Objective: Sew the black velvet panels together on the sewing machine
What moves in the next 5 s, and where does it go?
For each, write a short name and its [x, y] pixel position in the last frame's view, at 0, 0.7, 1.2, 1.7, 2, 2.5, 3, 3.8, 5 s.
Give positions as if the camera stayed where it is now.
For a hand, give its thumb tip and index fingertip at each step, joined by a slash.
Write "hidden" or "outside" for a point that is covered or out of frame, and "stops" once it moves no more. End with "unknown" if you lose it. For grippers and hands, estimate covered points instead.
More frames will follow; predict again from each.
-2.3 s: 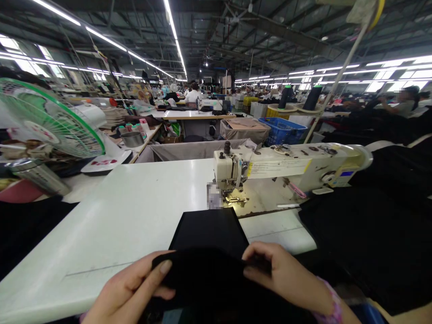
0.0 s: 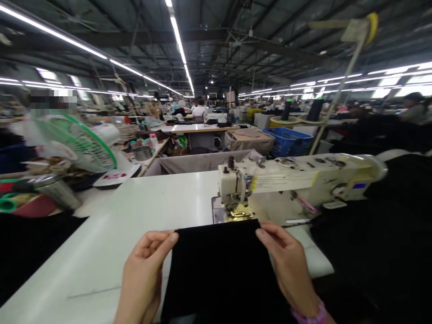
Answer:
black velvet panel: [219, 273] [230, 270] [198, 277] [209, 272] [212, 259] [212, 259] [211, 230] [204, 197] [186, 205]
black velvet panel: [378, 252] [378, 252] [378, 252] [378, 252] [378, 252] [378, 252] [378, 252] [378, 252] [373, 270]
left hand: [181, 236]/[169, 240] [185, 241]/[170, 240] [211, 210]/[210, 210] [222, 217]/[223, 216] [230, 210]/[225, 212] [227, 215]/[228, 213] [231, 265]/[244, 259] [228, 218]/[232, 215] [211, 225]/[216, 217]
right hand: [260, 232]/[260, 229] [260, 226]/[264, 228] [242, 308]/[242, 306] [256, 296]/[245, 297] [256, 284]/[244, 285] [256, 285]/[243, 283] [250, 263]/[235, 253] [239, 224]/[233, 219] [365, 258]/[368, 261]

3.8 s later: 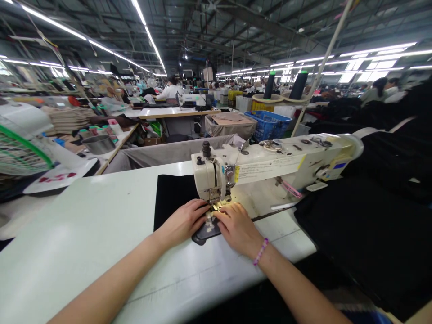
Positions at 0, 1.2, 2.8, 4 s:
black velvet panel: [175, 198] [152, 210] stops
black velvet panel: [368, 234] [363, 261] [213, 293] [208, 282]
left hand: [207, 218]/[213, 212] [188, 228]/[194, 217] [174, 302]/outside [151, 255]/[162, 248]
right hand: [221, 222]/[214, 217] [356, 249]/[357, 250] [259, 296]/[245, 285] [248, 230]/[244, 220]

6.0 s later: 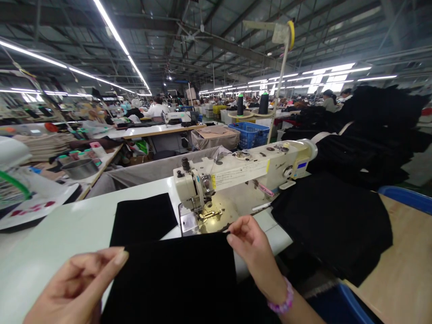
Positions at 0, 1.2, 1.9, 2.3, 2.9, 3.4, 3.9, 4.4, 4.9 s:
black velvet panel: [174, 281] [175, 278] [169, 247] [165, 223] [160, 211] [146, 220] [141, 226] stops
black velvet panel: [332, 223] [332, 223] [332, 223] [332, 223] [332, 223] [320, 206] [263, 267] [197, 262] [164, 184]
left hand: [123, 246]/[90, 269] [193, 218]/[191, 217] [200, 278]/[214, 264] [197, 250]/[205, 239] [192, 225]/[195, 215] [176, 231]/[177, 216] [229, 291]/[223, 238] [172, 214]/[164, 212] unknown
right hand: [228, 240]/[234, 236] [226, 284]/[213, 291] [219, 266]/[204, 266] [209, 241]/[202, 241] [239, 216]/[234, 211] [300, 221]/[303, 225] [243, 267]/[250, 272] [223, 242]/[220, 228] [258, 176]/[249, 166]

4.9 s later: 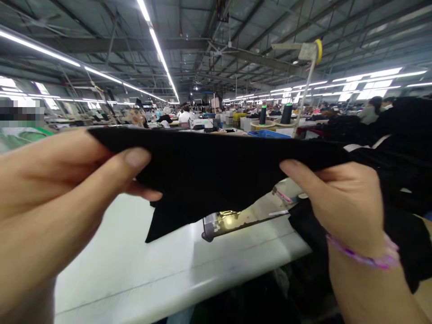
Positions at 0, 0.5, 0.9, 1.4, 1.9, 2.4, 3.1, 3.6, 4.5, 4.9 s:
black velvet panel: [213, 171] [216, 271] [212, 271] [209, 262] [211, 260] [211, 264] [215, 258] [211, 258] [200, 267] [198, 257]
right hand: [279, 170]/[273, 164] [253, 276]/[246, 277] [233, 229]/[234, 229] [234, 223]/[235, 225] [250, 227]/[249, 222] [254, 228]/[255, 222] [246, 221]/[247, 223] [244, 224]/[246, 222] [247, 281]/[235, 284] [240, 271]/[230, 274]

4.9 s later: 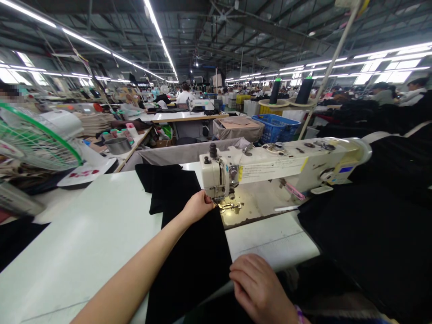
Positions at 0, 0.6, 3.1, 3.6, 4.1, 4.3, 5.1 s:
black velvet panel: [191, 261] [191, 233] [155, 207] stops
black velvet panel: [368, 236] [368, 236] [235, 259] [208, 146] [215, 264] [212, 249] [211, 269]
left hand: [212, 205]/[209, 203] [213, 275]/[231, 263] [209, 224]/[196, 221] unknown
right hand: [240, 279]/[228, 282] [236, 265]/[222, 263] [259, 275]/[245, 237] [342, 171]/[333, 168] [256, 270]/[253, 277] [237, 222]/[238, 224] [234, 232]/[229, 224]

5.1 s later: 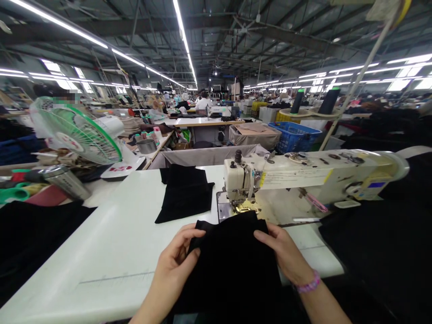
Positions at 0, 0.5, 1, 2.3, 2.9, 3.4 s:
black velvet panel: [229, 265] [237, 268] [241, 271] [236, 266] [235, 267] [202, 263]
left hand: [200, 247]/[201, 237] [192, 240]/[190, 244] [196, 241]/[194, 237] unknown
right hand: [255, 232]/[250, 225] [278, 239]/[272, 231] [284, 241]/[281, 233] [278, 235]/[281, 236] [277, 233]/[280, 235] [250, 307]/[250, 305]

